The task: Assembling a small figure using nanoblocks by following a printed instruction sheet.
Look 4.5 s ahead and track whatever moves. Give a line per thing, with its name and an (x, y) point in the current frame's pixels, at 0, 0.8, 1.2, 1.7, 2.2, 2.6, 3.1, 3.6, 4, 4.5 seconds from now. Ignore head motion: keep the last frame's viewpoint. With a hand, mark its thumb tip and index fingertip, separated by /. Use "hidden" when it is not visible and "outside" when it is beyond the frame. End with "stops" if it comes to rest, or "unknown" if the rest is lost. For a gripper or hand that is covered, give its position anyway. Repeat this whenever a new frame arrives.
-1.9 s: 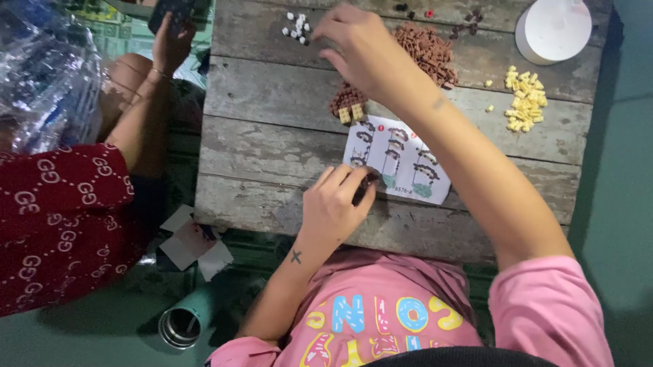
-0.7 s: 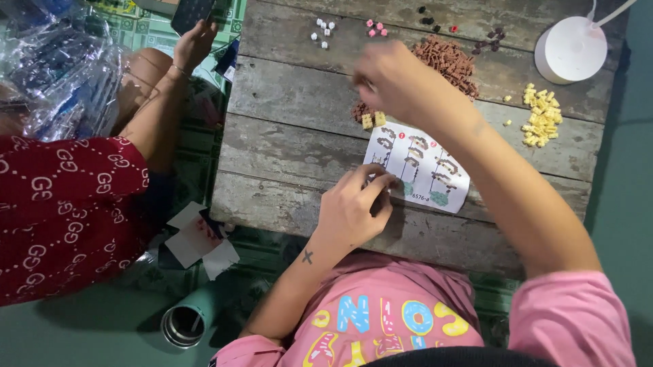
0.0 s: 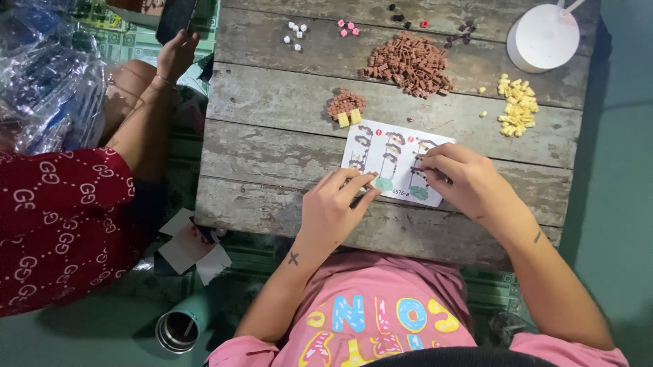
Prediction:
right hand: (428, 170)/(423, 164) (400, 192)/(398, 190) (401, 192)/(398, 188) (389, 191)/(387, 190) (388, 190)/(385, 185) stops

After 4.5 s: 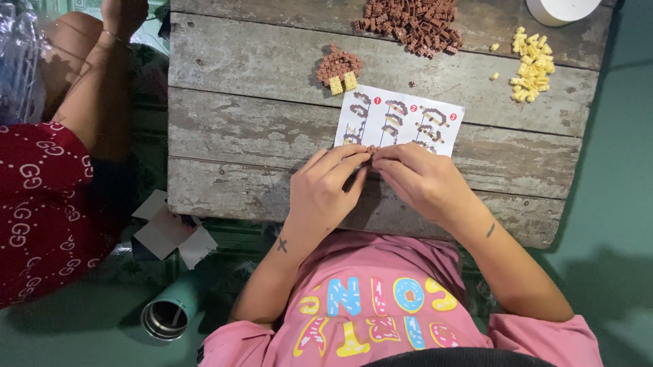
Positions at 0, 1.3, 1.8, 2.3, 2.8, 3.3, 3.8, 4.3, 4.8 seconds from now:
small brown nanoblock assembly: (371, 153) (371, 152) (372, 153) (372, 153) (372, 153) (371, 150) (368, 148) (389, 164) (390, 166)
tiny white nanoblock: hidden hidden hidden hidden hidden (373, 155) (388, 166) (392, 174) (390, 176)
left hand: (363, 165)/(369, 156) (362, 165)/(368, 156) (364, 164)/(368, 156) (364, 165)/(367, 157) (362, 165)/(366, 158) (363, 171)/(365, 152) (364, 164)/(363, 150) (384, 179)/(383, 162) (382, 179)/(383, 164)
right hand: (382, 167)/(378, 163) (382, 167)/(378, 162) (382, 167)/(379, 162) (382, 167)/(379, 162) (380, 167)/(378, 163) (382, 166)/(378, 159) (396, 170)/(391, 161) (398, 176)/(395, 167) (397, 178)/(392, 171)

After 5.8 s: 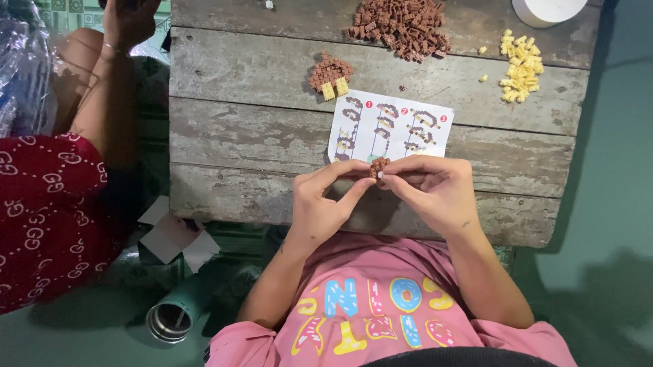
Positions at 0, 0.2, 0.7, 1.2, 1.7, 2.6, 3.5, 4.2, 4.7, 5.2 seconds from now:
small brown nanoblock assembly: (379, 167) (379, 167) (380, 166) (378, 164) (377, 166) (377, 164) (359, 151) stops
tiny white nanoblock: hidden hidden hidden hidden hidden hidden hidden (412, 145) (385, 158) (374, 156)
left hand: (371, 180)/(370, 165) (371, 179)/(371, 166) (371, 179)/(370, 166) (369, 176)/(370, 163) (368, 178)/(365, 165) (368, 177)/(365, 162) (366, 163)/(361, 159) stops
right hand: (387, 179)/(387, 168) (386, 180)/(387, 169) (385, 180)/(386, 170) (385, 178)/(385, 167) (385, 176)/(385, 168) (382, 176)/(382, 166) (443, 136)/(437, 131) (420, 161)/(414, 155) (393, 165)/(391, 158) (376, 161)/(378, 158)

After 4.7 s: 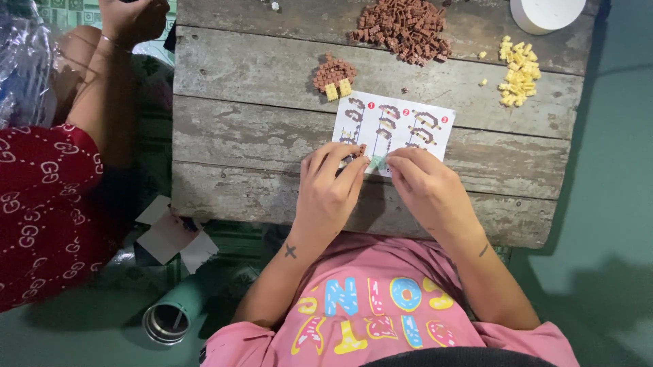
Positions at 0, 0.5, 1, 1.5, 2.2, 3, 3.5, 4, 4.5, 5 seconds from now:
tiny white nanoblock: (386, 159) (375, 157) (372, 157) (389, 152) (411, 146) (387, 155) (388, 155) (386, 157) (377, 158) (375, 159)
right hand: (393, 166)/(392, 159) (377, 162)/(379, 159) (379, 160)/(379, 157) (400, 153)/(394, 150) (422, 152)/(421, 145) (394, 160)/(390, 154) (393, 160)/(392, 156) (391, 162)/(391, 159) (383, 163)/(385, 162) (381, 163)/(384, 161)

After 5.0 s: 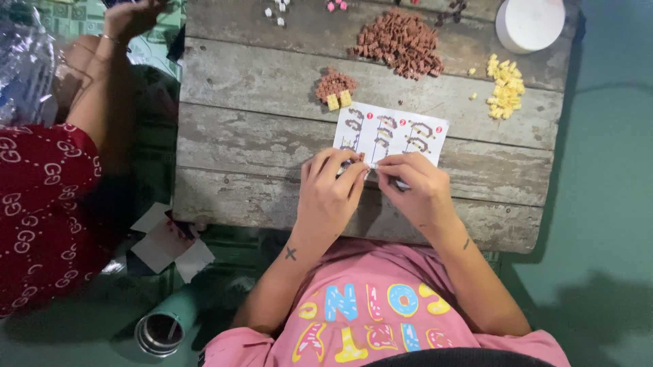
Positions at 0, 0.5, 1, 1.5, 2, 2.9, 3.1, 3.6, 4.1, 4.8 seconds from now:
tiny brown nanoblock: hidden hidden hidden (380, 114) (390, 154) (393, 157) (386, 156) (367, 154) stops
left hand: (365, 170)/(364, 168) (364, 169)/(364, 168) (359, 172)/(361, 168) (360, 176)/(356, 158) (364, 171)/(361, 160) (360, 172)/(359, 156) (345, 169)/(349, 143) (360, 170)/(361, 164) stops
right hand: (379, 171)/(381, 168) (378, 172)/(380, 170) (381, 60)/(389, 51) (379, 122)/(380, 113) (395, 161)/(395, 155) (400, 164)/(398, 159) (402, 161)/(397, 158) (375, 159)/(373, 155) stops

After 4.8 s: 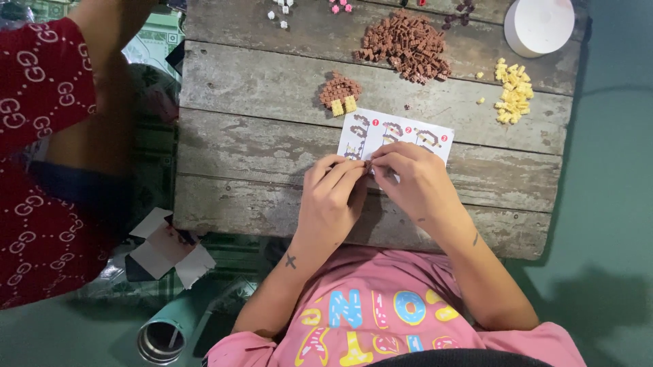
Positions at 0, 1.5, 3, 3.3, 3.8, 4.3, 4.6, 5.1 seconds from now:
tiny brown nanoblock: hidden hidden (393, 137) (383, 151) (374, 158) (374, 159) hidden hidden
left hand: (364, 180)/(364, 172) (362, 180)/(371, 165) (365, 178)/(371, 163) (365, 177)/(370, 163) (364, 177)/(370, 164) (364, 179)/(369, 165) (367, 182)/(370, 167) (362, 180)/(374, 162)
right hand: (375, 166)/(376, 162) (389, 89)/(387, 92) (397, 142)/(398, 137) (388, 164)/(388, 159) (382, 165)/(381, 160) (383, 166)/(383, 161) (380, 168)/(382, 165) (439, 137)/(434, 122)

